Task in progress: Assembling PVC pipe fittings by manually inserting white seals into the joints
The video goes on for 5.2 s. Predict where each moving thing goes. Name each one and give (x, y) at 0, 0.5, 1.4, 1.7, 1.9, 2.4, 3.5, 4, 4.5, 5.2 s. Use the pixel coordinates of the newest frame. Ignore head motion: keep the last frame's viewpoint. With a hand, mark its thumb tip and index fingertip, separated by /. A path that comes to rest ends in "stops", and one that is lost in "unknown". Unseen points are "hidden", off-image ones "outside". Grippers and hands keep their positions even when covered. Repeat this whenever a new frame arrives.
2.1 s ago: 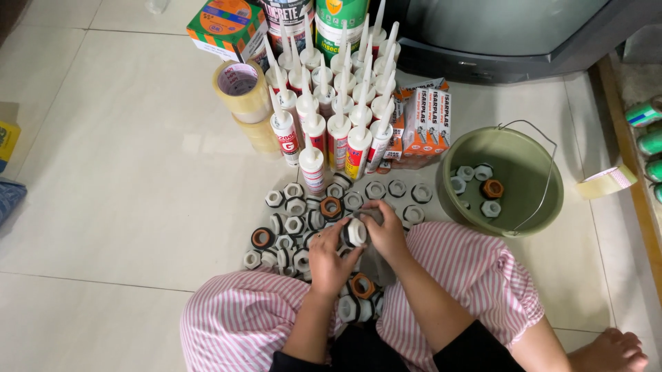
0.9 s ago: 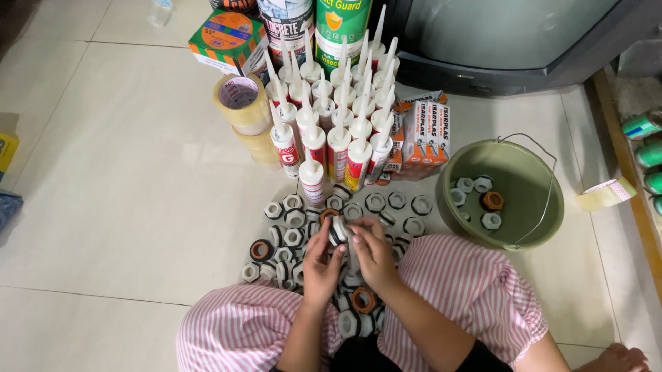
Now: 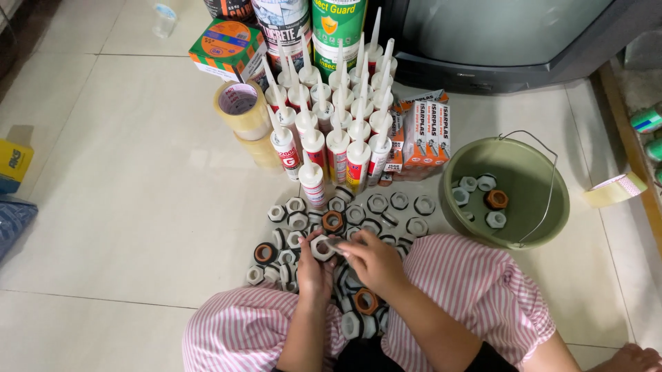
grey cloth: (337, 246) (338, 251) (356, 228) (355, 271) (362, 284) (345, 243) (413, 236) (388, 238) (384, 240) (335, 257)
white PVC fitting with black ring: (323, 248) (332, 248) (337, 246) (345, 254) (346, 253) (335, 240) (447, 192) (474, 207) stops
left hand: (300, 239)/(322, 231) (309, 237)/(326, 235) (351, 250)/(325, 223) (348, 250)/(344, 231) (350, 250)/(347, 228) (351, 253)/(320, 230) (369, 253)/(359, 224) (371, 262)/(369, 251) (379, 270)/(372, 255) (311, 230)/(330, 239)
right hand: (348, 249)/(336, 247) (341, 258)/(341, 265) (346, 251)/(337, 242) (347, 251)/(344, 251) (360, 250)/(349, 252) (339, 247)/(338, 226) (464, 201)/(445, 209) (410, 205)/(405, 206) (399, 207)/(398, 202) (342, 261)/(323, 248)

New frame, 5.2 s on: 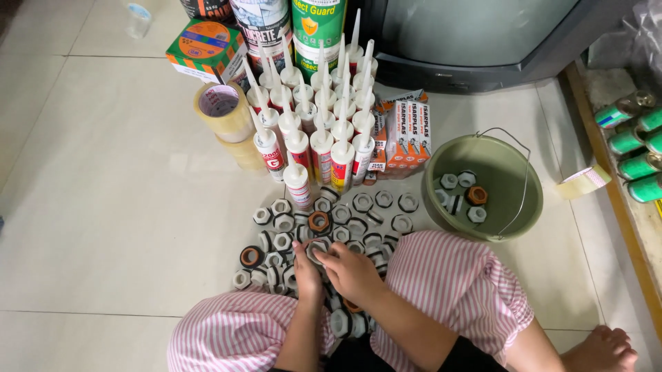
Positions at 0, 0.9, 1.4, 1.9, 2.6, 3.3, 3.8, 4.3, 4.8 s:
grey cloth: (323, 258) (333, 269) (345, 302) (334, 263) (349, 284) (340, 250) (346, 263) (351, 274) (357, 275)
white PVC fitting with black ring: (318, 250) (318, 254) (323, 251) (325, 249) (328, 240) (329, 248) (330, 262) (333, 254) (328, 247)
left hand: (298, 232)/(317, 241) (295, 250)/(322, 247) (328, 254)/(323, 237) (310, 240)/(328, 235) (323, 243)/(320, 228) (345, 251)/(324, 233) (345, 261)/(337, 241) (337, 257)/(328, 239) (335, 250)/(322, 228)
right hand: (330, 262)/(310, 250) (323, 269)/(316, 254) (333, 255)/(327, 260) (326, 258)/(320, 250) (338, 246)/(331, 240) (332, 245)/(328, 231) (328, 258)/(321, 255) (341, 237)/(341, 243) (346, 232)/(345, 234)

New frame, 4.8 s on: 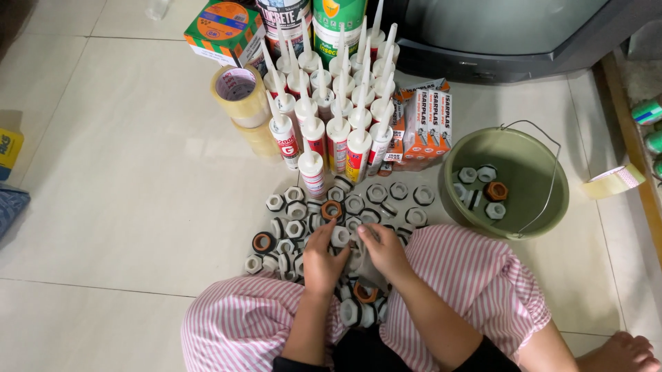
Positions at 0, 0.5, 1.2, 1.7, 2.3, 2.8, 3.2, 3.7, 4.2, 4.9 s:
grey cloth: (368, 267) (363, 261) (355, 253) (369, 247) (360, 249) (365, 263) stops
white PVC fitting with black ring: (340, 237) (336, 236) (343, 236) (342, 240) (346, 234) (353, 228) (350, 230) (349, 235) stops
left hand: (347, 241)/(335, 218) (330, 244)/(328, 223) (355, 247)/(343, 226) (335, 251)/(351, 238) (357, 248)/(347, 222) (358, 243)/(347, 221) (357, 243)/(346, 219) (352, 244)/(348, 217) (357, 244)/(350, 220) (354, 235)/(354, 220)
right hand: (360, 223)/(358, 225) (343, 250)/(334, 242) (350, 242)/(339, 234) (364, 231)/(358, 218) (357, 229)/(352, 214) (373, 215)/(361, 207) (356, 227)/(359, 215) (352, 229)/(354, 214) (363, 212)/(361, 236) (351, 227)/(350, 224)

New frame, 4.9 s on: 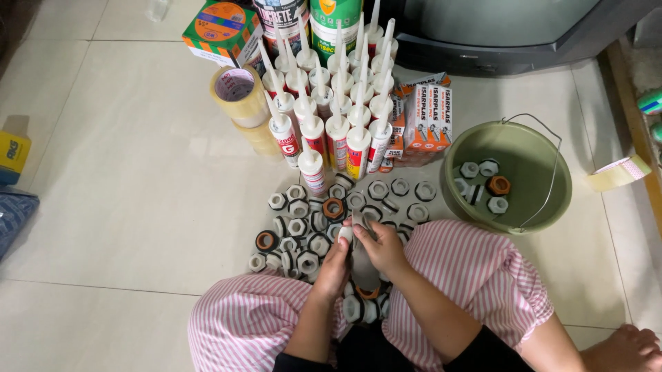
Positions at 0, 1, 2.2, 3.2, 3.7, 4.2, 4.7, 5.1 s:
grey cloth: (363, 260) (370, 262) (371, 233) (378, 244) (379, 230) (363, 237) (360, 233) (356, 236)
white PVC fitting with black ring: (346, 236) (361, 238) (357, 236) (363, 244) (346, 230) (351, 243) (350, 247) (346, 249)
left hand: (351, 232)/(353, 217) (369, 251)/(357, 222) (370, 249)/(352, 222) (375, 256)/(362, 228) (333, 230)/(345, 214) (339, 235)/(351, 225) (340, 235)/(351, 222) (339, 236)/(348, 218)
right hand: (350, 224)/(348, 221) (374, 224)/(368, 209) (367, 222)/(370, 210) (368, 220)/(366, 212) (381, 211)/(377, 204) (349, 234)/(351, 222) (348, 237)/(352, 221) (341, 237)/(350, 225)

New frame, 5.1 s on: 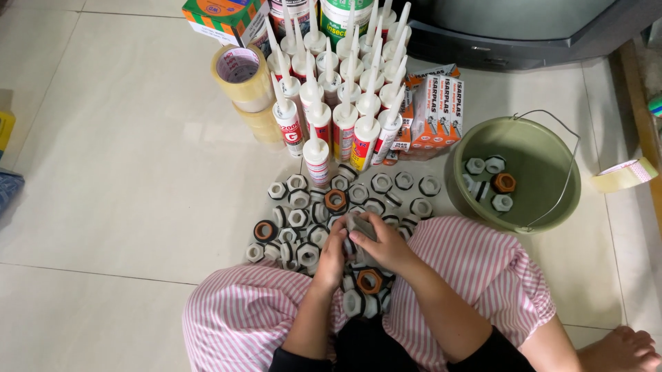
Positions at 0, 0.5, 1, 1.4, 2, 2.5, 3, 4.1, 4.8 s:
grey cloth: (362, 229) (378, 237) (447, 212) (419, 220) (404, 222) (397, 217) (357, 224) (379, 213) (385, 216)
white PVC fitting with black ring: (350, 242) (352, 234) (490, 179) (471, 179) stops
orange PVC fitting: (369, 280) (369, 280) (369, 280) (369, 280) (371, 278) (351, 228) (339, 220) (371, 239) (373, 243)
left hand: (345, 229)/(353, 210) (359, 231)/(327, 203) (393, 251)/(393, 236) (386, 289)/(390, 254) (379, 305)/(388, 263) (359, 233)/(346, 206) (350, 225)/(331, 202) (386, 252)/(367, 219) (387, 253)/(370, 221)
right hand: (347, 231)/(356, 218) (366, 216)/(357, 224) (480, 174)/(498, 179) (447, 185)/(449, 178) (417, 194)/(431, 187) (408, 191)/(405, 180) (361, 231)/(352, 213) (379, 210)/(376, 200) (378, 210)/(388, 223)

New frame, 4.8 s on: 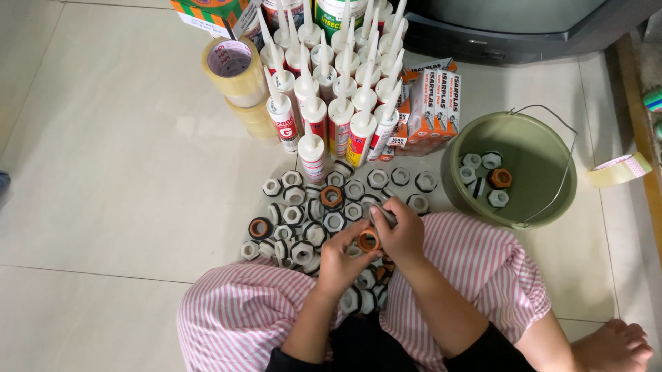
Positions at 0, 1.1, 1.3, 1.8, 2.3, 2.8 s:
grey cloth: (381, 213) (380, 211) (370, 217) (377, 235) (372, 234) (379, 243)
orange PVC fitting: (369, 240) (366, 236) (357, 225) (360, 233) (358, 225) (365, 226)
left hand: (383, 250)/(365, 218) (377, 250)/(367, 213) (360, 234)/(340, 200) (372, 250)/(354, 210) (351, 227)/(351, 205) (353, 233)/(349, 206)
right hand: (374, 207)/(384, 219) (368, 206)/(373, 200) (360, 209)/(350, 211) (369, 206)/(372, 228) (369, 204)/(359, 208) (383, 201)/(379, 220)

